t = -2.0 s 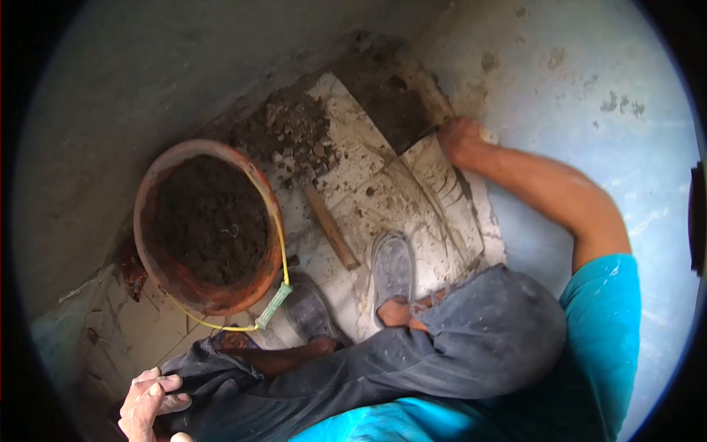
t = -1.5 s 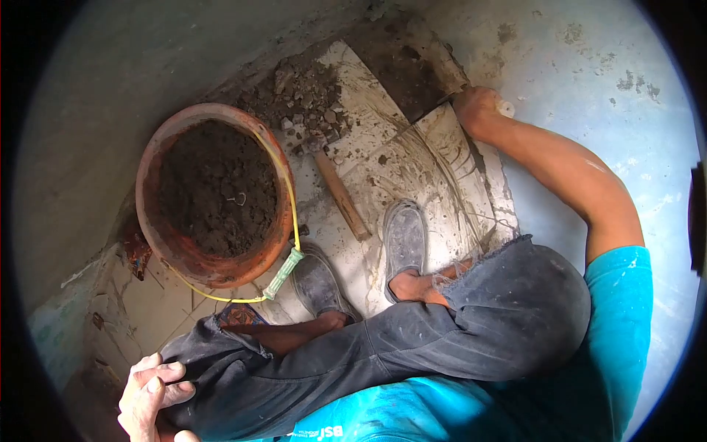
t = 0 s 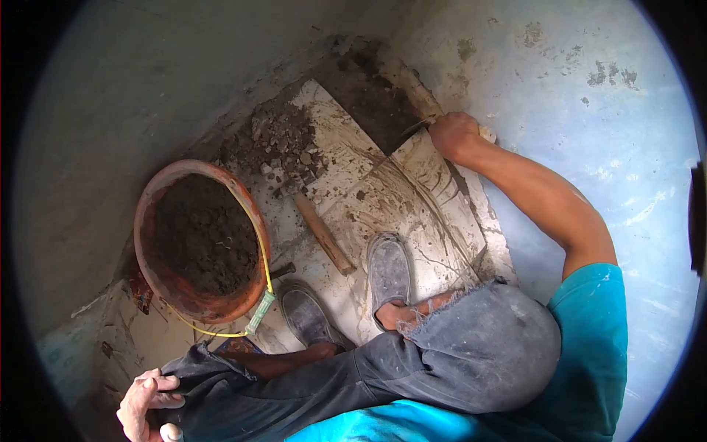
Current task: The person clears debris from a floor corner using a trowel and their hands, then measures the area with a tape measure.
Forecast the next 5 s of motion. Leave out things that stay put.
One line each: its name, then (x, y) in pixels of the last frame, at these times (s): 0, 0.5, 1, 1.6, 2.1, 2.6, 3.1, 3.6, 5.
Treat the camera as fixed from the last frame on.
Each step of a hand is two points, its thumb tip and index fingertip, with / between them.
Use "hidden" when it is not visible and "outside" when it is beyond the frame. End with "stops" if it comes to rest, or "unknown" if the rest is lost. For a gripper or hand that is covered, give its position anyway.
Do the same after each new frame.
steel trowel with wooden handle: (425, 124) (420, 134) (391, 106) (392, 105) (371, 121) (338, 156) stops
green tape measure with yellow blade: hidden hidden hidden hidden hidden hidden (429, 400) (429, 400) (400, 293)
left hand: (169, 429)/(147, 373) (162, 430)/(145, 376) (160, 419)/(144, 377) (153, 399)/(138, 366) (170, 428)/(146, 402) (243, 429)/(232, 381) (467, 399)/(487, 376) (503, 357)/(504, 347) (462, 330)/(442, 309)
right hand: (443, 137)/(446, 137) (415, 146)/(423, 147) (389, 115)/(397, 119) (391, 116)/(400, 118) (370, 140)/(376, 138) (362, 209)/(360, 204) (474, 354)/(456, 360) (438, 394)/(442, 397) (435, 320)/(433, 298)

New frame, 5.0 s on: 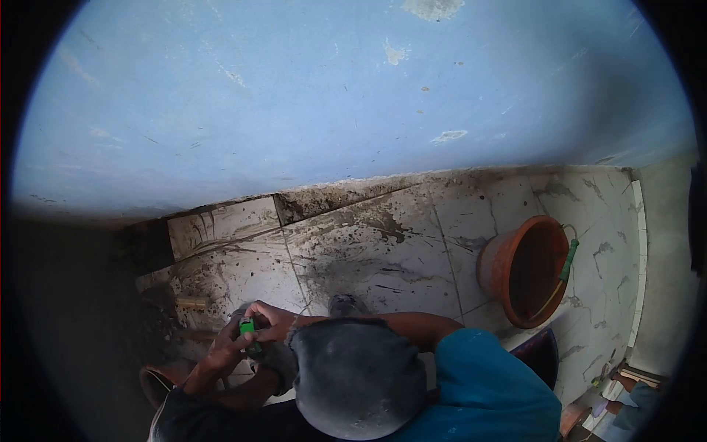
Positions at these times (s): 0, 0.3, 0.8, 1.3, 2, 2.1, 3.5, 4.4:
green tape measure with yellow blade: (250, 329) (266, 346) (265, 340) (218, 320) (186, 352) (184, 358) (162, 341) (162, 340)
left hand: (249, 336)/(257, 319) (261, 354)/(262, 328) (245, 345)/(254, 341) (192, 321)/(198, 319) (141, 337)/(152, 341) (141, 342)/(152, 345) (147, 332)/(148, 336) (146, 330)/(145, 334)
right hand: (253, 337)/(248, 318) (273, 346)/(277, 339) (369, 274)/(375, 271) (262, 296)/(268, 280) (160, 297)/(165, 297) (159, 294)/(164, 295) (130, 281)/(132, 284) (134, 287)/(136, 289)

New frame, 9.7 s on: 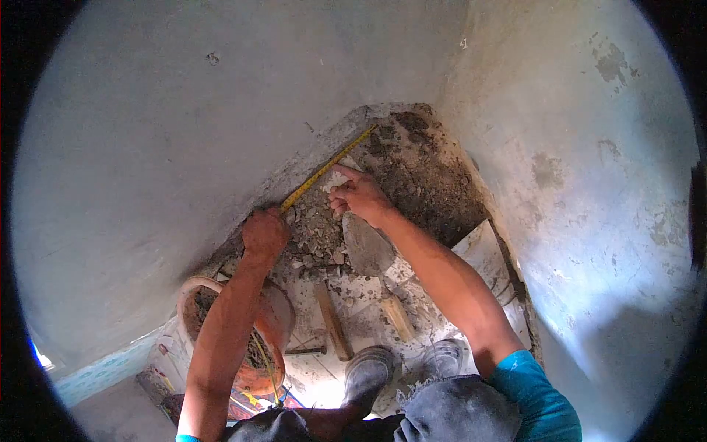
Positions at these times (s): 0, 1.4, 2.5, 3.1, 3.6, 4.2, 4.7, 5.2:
right hand: (333, 190)/(335, 169) (332, 193)/(333, 169) (386, 139)/(384, 122) (382, 131)/(377, 122) (379, 132)/(375, 122) (380, 134)/(379, 125) (378, 133)/(378, 123) (389, 141)/(390, 134)

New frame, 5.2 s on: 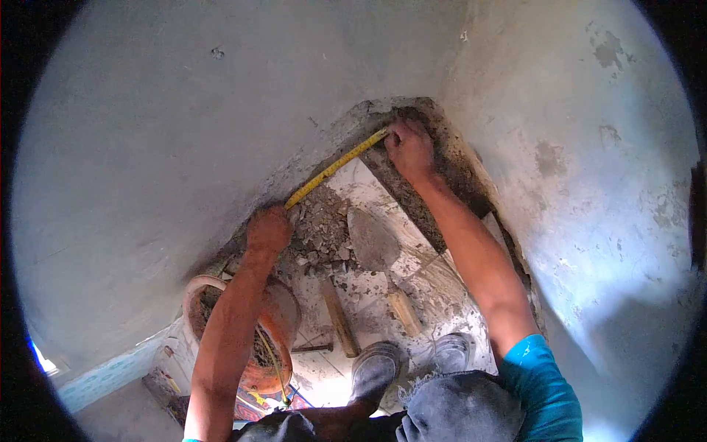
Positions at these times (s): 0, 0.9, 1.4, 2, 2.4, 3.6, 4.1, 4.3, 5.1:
green tape measure with yellow blade: (275, 213) (278, 318) (262, 351) (125, 346) (177, 330) (282, 248) (276, 243) (279, 243) (286, 245)
left hand: (285, 220)/(276, 217) (310, 296)/(305, 291) (304, 342)/(302, 330) (156, 316)/(145, 299) (164, 292)/(160, 291) (299, 219)/(294, 209) (292, 216)/(285, 203) stops
right hand: (391, 136)/(392, 128) (482, 260)/(485, 256) (454, 346)/(455, 339) (479, 329)/(480, 323) (460, 299)/(459, 293) (444, 246)/(440, 242) stops

